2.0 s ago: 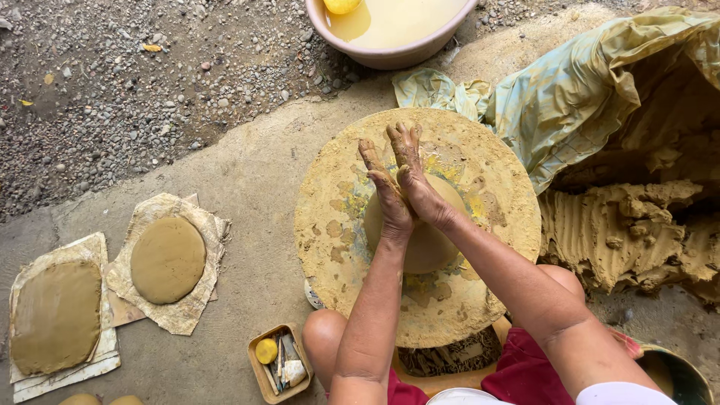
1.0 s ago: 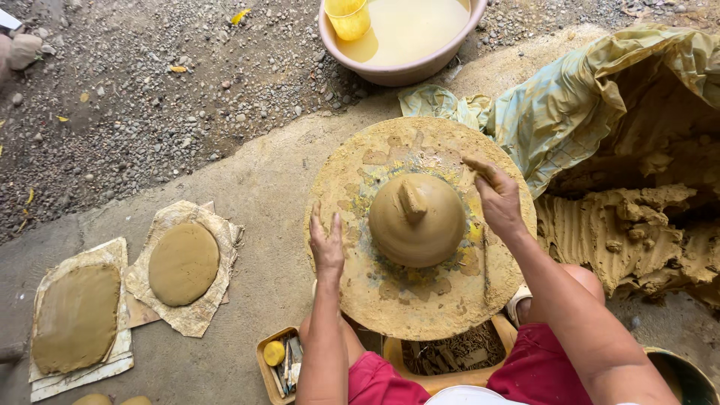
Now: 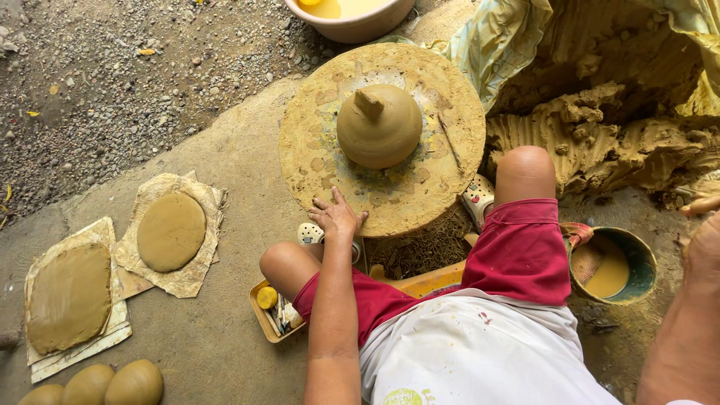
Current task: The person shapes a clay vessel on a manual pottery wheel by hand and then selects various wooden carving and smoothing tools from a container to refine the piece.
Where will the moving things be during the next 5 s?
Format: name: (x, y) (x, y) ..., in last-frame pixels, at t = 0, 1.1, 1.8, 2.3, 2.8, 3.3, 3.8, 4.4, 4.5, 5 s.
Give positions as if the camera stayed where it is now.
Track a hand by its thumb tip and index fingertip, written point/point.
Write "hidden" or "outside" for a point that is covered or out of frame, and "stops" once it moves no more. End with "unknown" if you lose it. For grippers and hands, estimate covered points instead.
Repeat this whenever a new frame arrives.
domed clay vessel with ridge handle: (379, 126) (383, 117) (381, 117) (375, 115) (370, 123) (346, 118) (344, 119) (345, 118) (345, 119) (359, 121)
left hand: (366, 212)/(331, 185) (429, 223)/(413, 202) (380, 196)/(371, 191) (339, 174)/(309, 164) (351, 175)/(323, 160) (354, 180)/(322, 173) stops
right hand: (673, 186)/(704, 170) (638, 169)/(650, 153) (537, 148)/(539, 133) (459, 144)/(456, 125) (393, 133)/(386, 121) (357, 114)/(352, 100) (347, 106)/(342, 96) (351, 114)/(352, 103) (355, 116)/(356, 106) (390, 142)/(393, 140)

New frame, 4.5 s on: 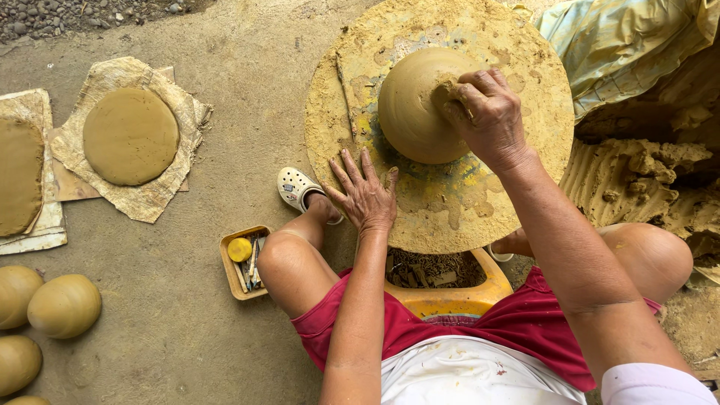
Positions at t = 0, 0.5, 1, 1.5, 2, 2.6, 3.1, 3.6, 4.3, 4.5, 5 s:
left hand: (394, 169)/(360, 150) (395, 170)/(362, 149) (396, 170)/(363, 150) (396, 171)/(363, 151) (437, 211)/(431, 195) (429, 289)/(410, 280) (392, 186)/(375, 167) (383, 162)/(353, 143) (383, 164)/(354, 147) stops
right hand: (443, 105)/(452, 93) (464, 147)/(470, 147) (463, 99)/(451, 86) (451, 84)/(454, 79) (444, 216)/(430, 207) (456, 94)/(453, 84) (450, 104)/(461, 100) (476, 104)/(475, 101) (467, 118)/(468, 118) (475, 139)/(479, 137) (455, 107)/(457, 94)

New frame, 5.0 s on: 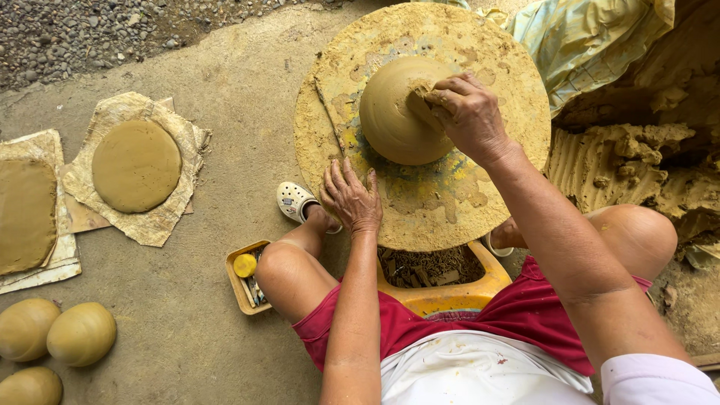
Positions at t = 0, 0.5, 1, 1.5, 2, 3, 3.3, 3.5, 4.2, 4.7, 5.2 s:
round clay-covered pottery wheel: (422, 127) (422, 127) (422, 127) (422, 127) (422, 127) (420, 105) (438, 120) (443, 124) (435, 119) (426, 110) (426, 110)
domed clay vessel with ridge handle: (413, 110) (412, 111) (411, 110) (412, 111) (419, 111) (480, 109) (480, 109) (469, 113) (439, 103) (430, 86) (428, 88)
left hand: (372, 172)/(344, 160) (373, 171)/(344, 159) (373, 171)/(344, 159) (373, 171)/(345, 159) (375, 171)/(346, 158) (381, 169)/(354, 158) (413, 198)/(392, 185) (393, 193)/(371, 177) (384, 179)/(347, 166) (391, 182)/(360, 168) (395, 185)/(364, 171)
right hand: (430, 108)/(430, 95) (453, 134)/(460, 139) (423, 108)/(417, 101) (465, 132)/(468, 137) (446, 123)/(444, 112) outside outside outside (504, 100)/(508, 107) (455, 89)/(450, 77) (452, 92)/(452, 80)

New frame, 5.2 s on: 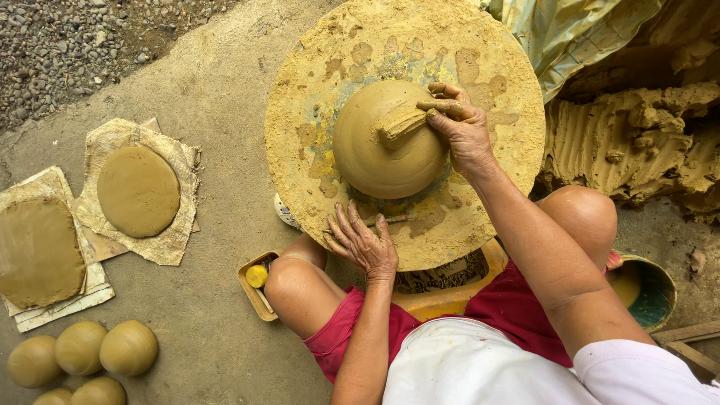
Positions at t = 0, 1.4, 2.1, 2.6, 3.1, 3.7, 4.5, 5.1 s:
round clay-covered pottery wheel: (405, 135) (405, 135) (405, 135) (405, 135) (403, 141) (397, 150) stops
domed clay vessel with ridge handle: (390, 138) (389, 141) (389, 142) (390, 142) (392, 148) (396, 152) (398, 159) (388, 168)
left hand: (382, 215)/(350, 203) (379, 216)/(346, 204) (381, 217)/(347, 206) (381, 216)/(344, 206) (403, 236)/(375, 219) (360, 234)/(343, 217) (305, 185)/(275, 175) (314, 178)/(292, 173)
right hand: (427, 116)/(425, 104) (430, 110)/(428, 102) (404, 112)/(420, 83) (460, 96)/(466, 72) (448, 117)/(411, 112) (448, 148)/(422, 122) (436, 104)/(434, 81) (424, 151)/(417, 84)

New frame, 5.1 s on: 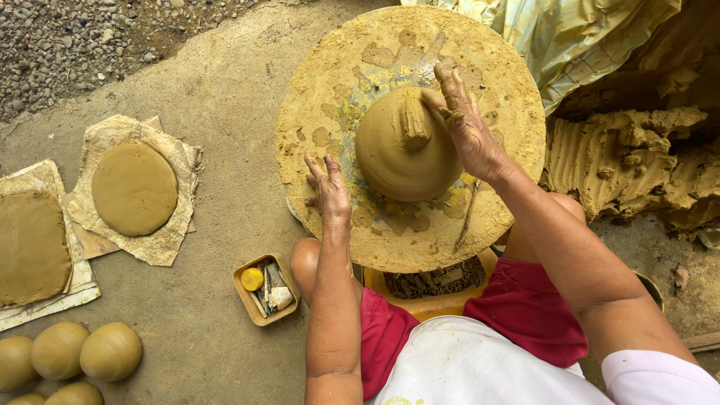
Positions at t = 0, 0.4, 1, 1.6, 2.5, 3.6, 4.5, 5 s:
left hand: (329, 159)/(303, 156) (342, 166)/(324, 137) (351, 67)/(358, 19) (353, 51)/(366, 15) (352, 80)/(357, 33) (346, 167)/(308, 142) (393, 91)/(374, 41) (326, 108)/(308, 75)
right hand: (452, 122)/(440, 66) (491, 96)/(463, 41) (450, 38)/(420, 6) (447, 25)/(416, 6) (459, 56)/(437, 28) (423, 147)/(419, 117) (459, 69)/(452, 30) (494, 53)/(518, 1)

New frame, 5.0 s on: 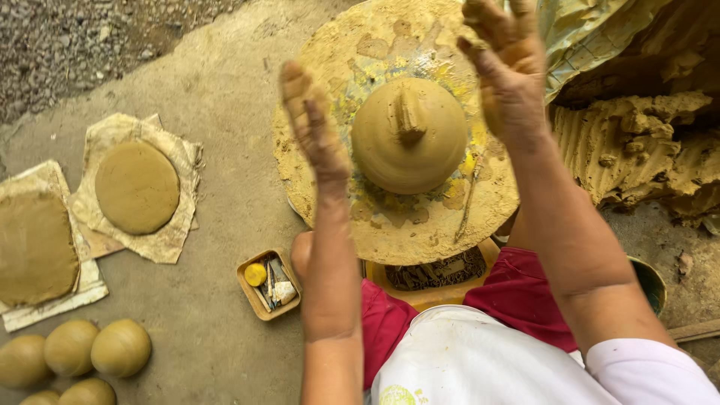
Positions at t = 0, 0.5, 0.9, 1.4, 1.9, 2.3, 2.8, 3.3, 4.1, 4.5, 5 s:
round clay-covered pottery wheel: (409, 130) (387, 124) (382, 117) (396, 113) (403, 115) (406, 121) (403, 122) (398, 130) (403, 124) (402, 125) (406, 120)
domed clay vessel with ridge handle: (409, 135) (409, 135) (414, 126) (422, 118) (426, 112) (426, 118) (411, 117) (399, 125) (394, 110) stops
left hand: (316, 103)/(297, 70) (330, 179)/(304, 140) (335, 188)/(297, 141) (346, 204)/(310, 159) (392, 242)/(365, 187) (424, 274)/(403, 222) (471, 288)/(460, 241) (356, 199)/(315, 164) (331, 169)/(292, 145) (332, 169)/(287, 137) (325, 169)/(285, 141)
right hand: (484, 42)/outside outside (638, 252)/(635, 240) (609, 271)/(612, 270) (591, 274)/(604, 277) (595, 277)/(607, 279) (598, 282)/(598, 269) unknown

